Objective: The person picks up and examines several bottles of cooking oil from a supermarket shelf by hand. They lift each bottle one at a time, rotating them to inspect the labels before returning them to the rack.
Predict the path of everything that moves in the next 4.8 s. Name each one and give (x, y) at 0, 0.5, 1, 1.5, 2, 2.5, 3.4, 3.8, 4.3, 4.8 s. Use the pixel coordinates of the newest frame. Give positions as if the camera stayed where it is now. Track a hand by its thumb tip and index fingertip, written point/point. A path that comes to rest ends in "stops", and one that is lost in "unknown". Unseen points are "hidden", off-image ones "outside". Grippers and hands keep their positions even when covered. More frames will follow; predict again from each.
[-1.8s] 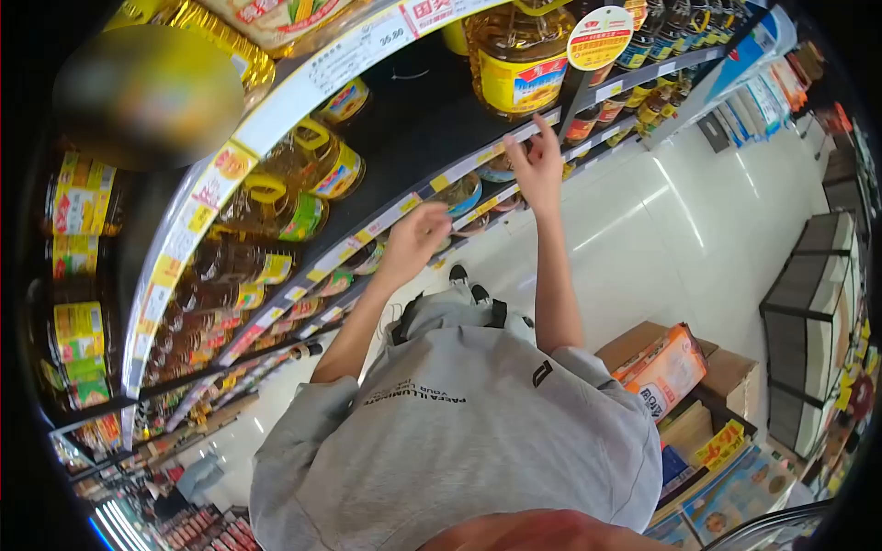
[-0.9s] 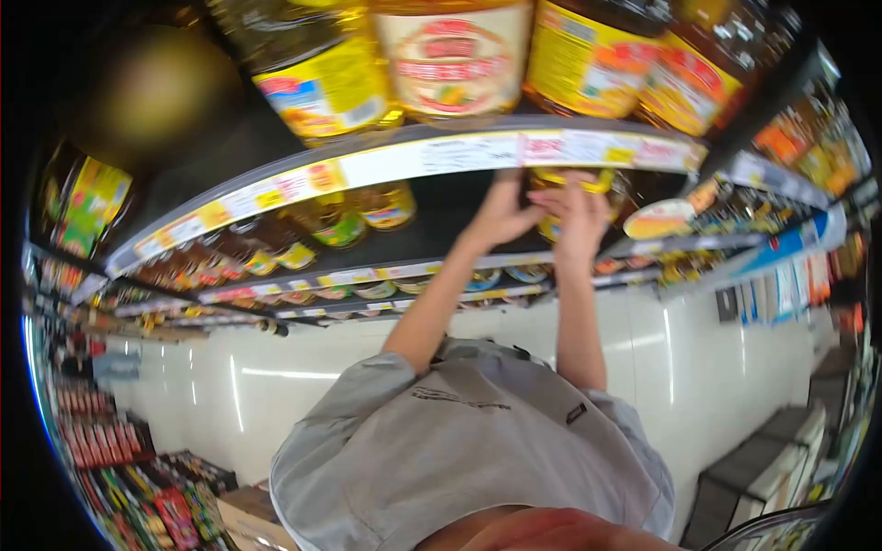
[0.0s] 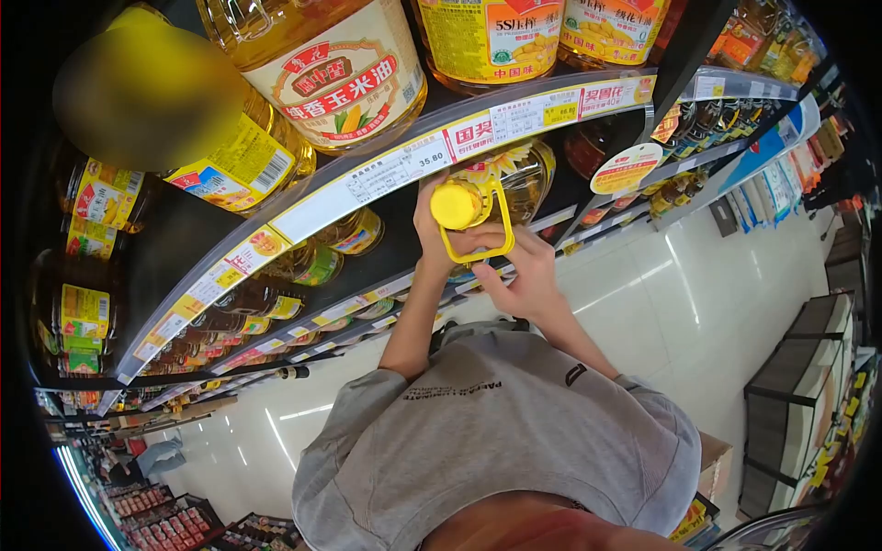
large sunflower oil jug: (502, 186) (488, 205) (495, 241) (363, 374) (187, 435) (106, 392) (90, 246) (94, 245) (100, 229) (93, 244)
left hand: (497, 227)/(442, 177) (496, 255)/(436, 209) (486, 326)/(460, 318) (330, 482)/(276, 433) (123, 477)/(116, 446) (81, 448)/(64, 409) unknown
right hand: (473, 263)/(476, 244) (549, 159)/(532, 162) (541, 165)/(513, 165) (439, 302)/(416, 275) (266, 469)/(243, 406) (110, 399)/(114, 340) (84, 244)/(121, 205) (97, 282)/(132, 254) (120, 288)/(111, 199) (112, 292)/(90, 213)

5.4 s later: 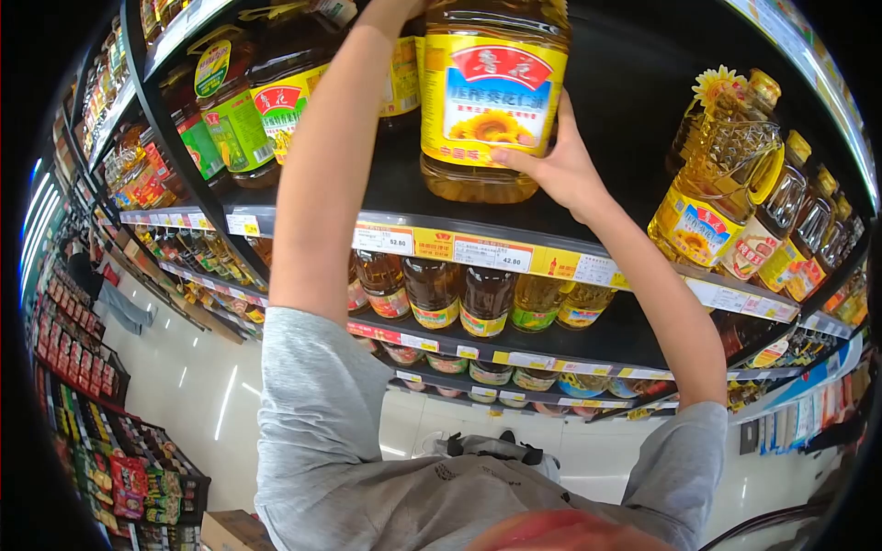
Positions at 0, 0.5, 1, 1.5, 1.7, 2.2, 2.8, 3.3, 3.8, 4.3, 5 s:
large sunflower oil jug: (492, 90) (437, 93) (397, 97) (406, 101) (405, 99) (406, 95) (403, 105) stops
left hand: outside outside outside (403, 58)/(353, 15) (405, 77)/(355, 23) (416, 82)/(373, 28) (593, 380)/(600, 366) (626, 458)/(622, 442) (624, 439)/(620, 422) (601, 422)/(597, 408) (682, 289)/(681, 279)
right hand: (495, 156)/(541, 83) (432, 165)/(510, 81) (397, 164)/(474, 75) (484, 110)/(490, 98) (481, 119)/(482, 102) (496, 131)/(499, 106) (707, 384)/(706, 373) (657, 407)/(659, 396) (714, 300)/(735, 291) (711, 277)/(726, 267) (717, 298)/(722, 291)

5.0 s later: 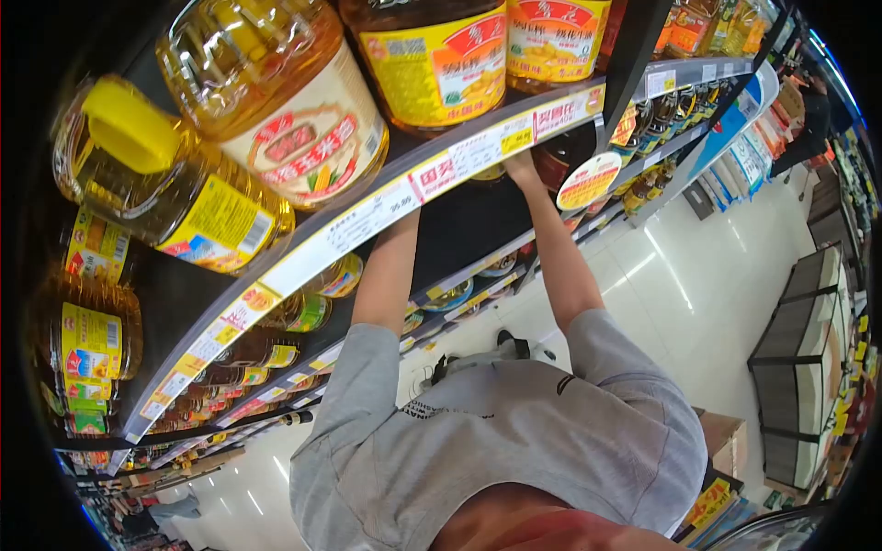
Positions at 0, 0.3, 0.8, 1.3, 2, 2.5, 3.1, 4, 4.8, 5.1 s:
large sunflower oil jug: (489, 172) (489, 180) (452, 215) (450, 216) (468, 279) (439, 374) (218, 483) (107, 230) (110, 201) (122, 178)
left hand: (424, 168)/(420, 155) (429, 172)/(418, 159) (383, 200)/(381, 196) (370, 186)/(401, 174) (409, 278)/(423, 273) (373, 409)/(374, 379) (125, 510)/(148, 466) (46, 270)/(67, 225) (110, 238)/(79, 236) (132, 228)/(83, 236)
right hand: (491, 135)/(500, 117) (482, 153)/(491, 138) (470, 205)/(465, 163) (454, 174)/(451, 160) (479, 240)/(472, 255) (450, 363)/(442, 349) (159, 515)/(162, 476) (58, 203)/(70, 220) (75, 176)/(92, 177) (98, 149)/(121, 135)

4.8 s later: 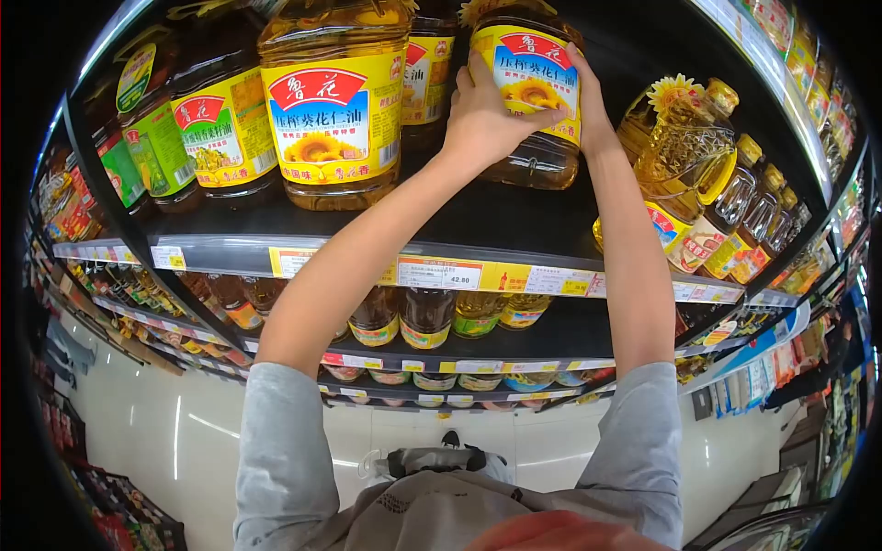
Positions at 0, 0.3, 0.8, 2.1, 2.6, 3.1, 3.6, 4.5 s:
large sunflower oil jug: (526, 90) (517, 85) (507, 82) (485, 100) stops
small sunflower oil bottle with yellow side handle: (678, 172) (678, 172) (678, 172) (678, 172) (678, 172) (667, 215) (670, 224) (587, 434)
left hand: (554, 121)/(477, 55) (528, 131)/(460, 58) (488, 125)/(457, 68) (406, 470)/(402, 464) (569, 357)/(568, 330) (657, 235)/(623, 175) (652, 254)/(626, 197) (574, 456)/(555, 426)
right hand: (571, 48)/(537, 57) (557, 54)/(540, 63) (538, 63)/(539, 60) (554, 403)/(555, 393) (685, 320)/(696, 312) (684, 307)/(694, 294) (684, 310)/(694, 298) (604, 424)/(583, 405)

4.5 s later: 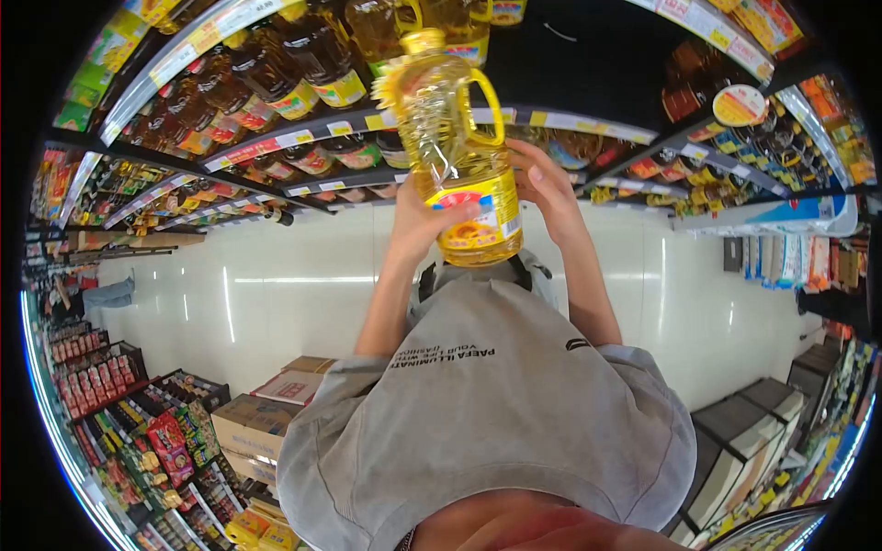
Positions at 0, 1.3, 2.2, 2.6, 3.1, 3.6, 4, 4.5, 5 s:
small sunflower oil bottle with yellow side handle: (455, 154) (557, 39) (534, 18) (545, 15) (545, 15) (545, 15) (545, 15) hidden hidden
corn oil bottle with cream label: hidden hidden hidden hidden hidden outside (518, 119) (553, 151) (587, 65)
left hand: (478, 209)/(457, 164) (491, 143)/(497, 150) outside unknown
right hand: (528, 166)/(510, 145) (545, 36)/(562, 18) (528, 38)/(554, 17) (582, 85)/(602, 70) (603, 108)/(621, 94) (611, 96)/(619, 79) (623, 149)/(556, 84) (554, 164)/(558, 141) (589, 75)/(591, 64)

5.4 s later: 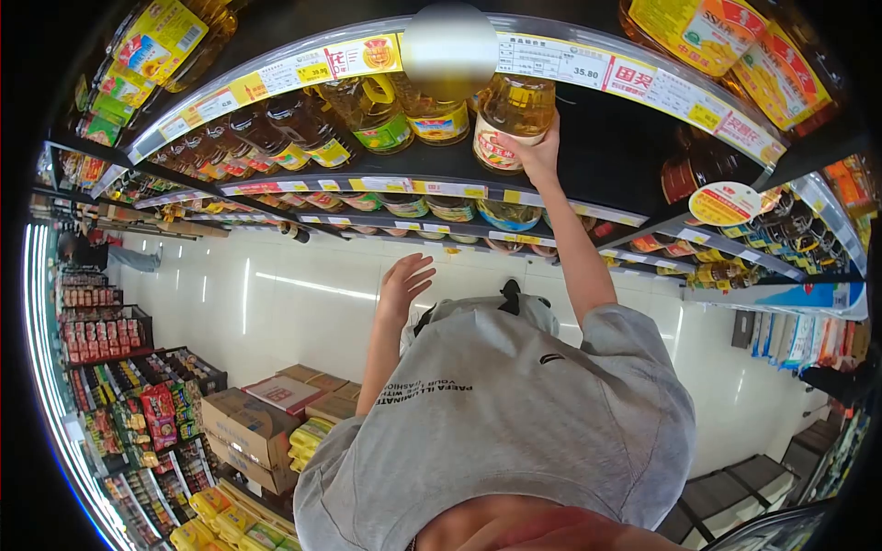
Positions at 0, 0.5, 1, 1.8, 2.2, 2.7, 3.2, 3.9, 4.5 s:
corn oil bottle with cream label: outside outside outside outside (151, 152) (384, 236) (507, 252) (599, 141) hidden
left hand: (408, 260)/(420, 257) (452, 226)/(461, 214) unknown
right hand: (497, 135)/(533, 103) (486, 146)/(529, 96) (550, 204)/(579, 177) (550, 214)/(564, 188) (529, 216)/(538, 191) (408, 297)/(403, 204) (511, 274)/(531, 242) (603, 142)/(624, 115) (567, 100)/(576, 88)

